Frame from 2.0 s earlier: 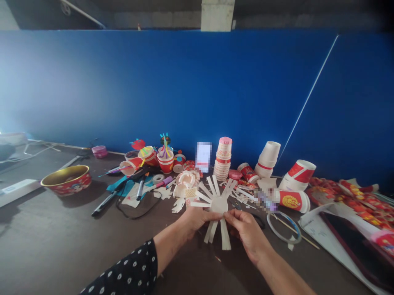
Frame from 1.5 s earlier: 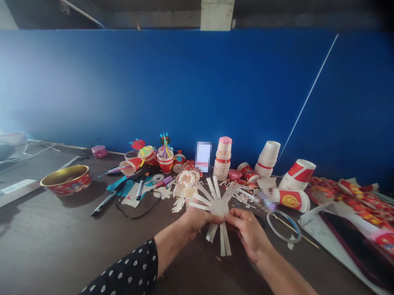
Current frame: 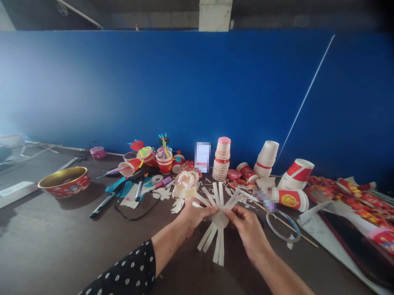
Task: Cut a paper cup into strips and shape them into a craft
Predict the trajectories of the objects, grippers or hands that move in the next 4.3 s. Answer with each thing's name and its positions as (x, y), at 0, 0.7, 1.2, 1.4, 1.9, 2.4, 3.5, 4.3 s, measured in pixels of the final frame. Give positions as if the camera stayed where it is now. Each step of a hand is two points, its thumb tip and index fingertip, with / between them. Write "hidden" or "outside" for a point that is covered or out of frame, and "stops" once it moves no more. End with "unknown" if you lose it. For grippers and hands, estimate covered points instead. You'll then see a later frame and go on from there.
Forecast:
white paper cup cut into radial strips: (220, 218) (223, 225) (224, 216) (224, 215) (225, 211) (223, 210) (221, 211) (218, 211)
left hand: (221, 207)/(217, 209) (227, 212)/(224, 206) (220, 216)/(216, 216) (220, 213)/(215, 213) (214, 201)/(211, 204) (207, 191)/(205, 198) (221, 216)/(218, 214) (223, 221)/(223, 217)
right hand: (226, 209)/(228, 219) (224, 209)/(223, 210) (228, 206)/(226, 206) (227, 208)/(225, 211) (229, 206)/(229, 210) (228, 206)/(230, 212) (227, 208)/(228, 213) (224, 210)/(225, 216)

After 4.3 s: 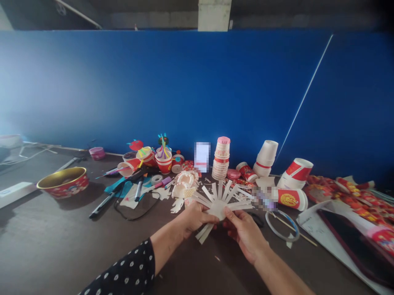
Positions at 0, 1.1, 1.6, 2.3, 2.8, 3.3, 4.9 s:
white paper cup cut into radial strips: (218, 211) (221, 207) (216, 211) (211, 229) (212, 229) (209, 230) (208, 233)
left hand: (223, 221)/(223, 217) (215, 210)/(210, 214) (209, 216)/(206, 218) (215, 206)/(220, 200) (225, 233)/(229, 213) (227, 235)/(229, 212) (193, 252)/(199, 251)
right hand: (224, 209)/(224, 216) (226, 207)/(224, 208) (224, 212)/(223, 207) (223, 223)/(223, 229) (225, 237)/(229, 233) (234, 205)/(235, 207) unknown

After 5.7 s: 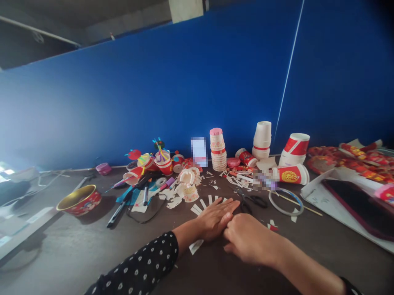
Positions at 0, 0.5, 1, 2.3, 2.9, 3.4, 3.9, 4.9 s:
left hand: (231, 214)/(239, 203) (245, 239)/(244, 206) (242, 236)/(243, 214) (238, 240)/(236, 196) (220, 213)/(229, 204) (219, 237)/(225, 206) (211, 218)/(221, 201) (216, 224)/(220, 215)
right hand: (227, 246)/(230, 241) (234, 190)/(238, 203) (218, 199)/(221, 208) (230, 197)/(228, 196) (225, 216)/(222, 218) (227, 214)/(225, 216) (225, 223)/(217, 219) (216, 251)/(218, 212)

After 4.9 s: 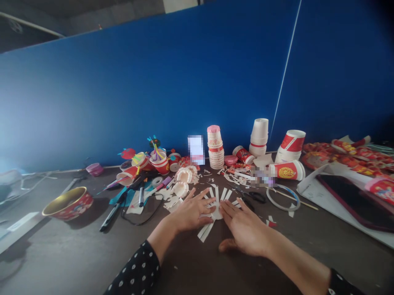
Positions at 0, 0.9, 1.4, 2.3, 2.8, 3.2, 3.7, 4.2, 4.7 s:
white paper cup cut into radial strips: (217, 212) (214, 200) (214, 199) (194, 180) (193, 182) (198, 180) (218, 203) stops
left hand: (214, 223)/(219, 214) (212, 218)/(213, 198) (217, 214)/(212, 200) (192, 186)/(196, 183) (192, 186)/(195, 182) (195, 188)/(199, 185) (212, 206)/(216, 209) (215, 215)/(219, 210) (214, 219)/(221, 209)
right hand: (216, 251)/(217, 211) (233, 202)/(227, 180) (225, 205)/(225, 210) (194, 261)/(185, 223) (204, 210)/(205, 188) (208, 198)/(211, 183) (234, 180)/(229, 171) (217, 239)/(217, 204) (217, 242)/(217, 203)

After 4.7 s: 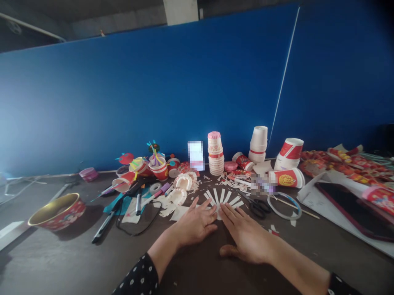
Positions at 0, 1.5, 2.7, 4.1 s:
left hand: (216, 228)/(223, 217) (223, 244)/(226, 220) (215, 220)/(218, 219) (218, 225)/(221, 222)
right hand: (219, 254)/(219, 210) (231, 240)/(222, 219) (230, 226)/(226, 226) (223, 244)/(217, 209)

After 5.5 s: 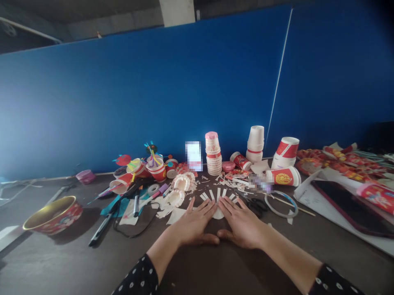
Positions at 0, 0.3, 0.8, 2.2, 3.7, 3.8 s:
left hand: (222, 245)/(220, 205) (223, 247)/(219, 204) (223, 247)/(217, 203) (221, 245)/(220, 206) (216, 217)/(219, 204) (221, 226)/(220, 203)
right hand: (218, 233)/(217, 203) (217, 233)/(217, 203) (217, 232)/(217, 202) (218, 236)/(216, 204) (214, 243)/(211, 207) (214, 243)/(213, 205)

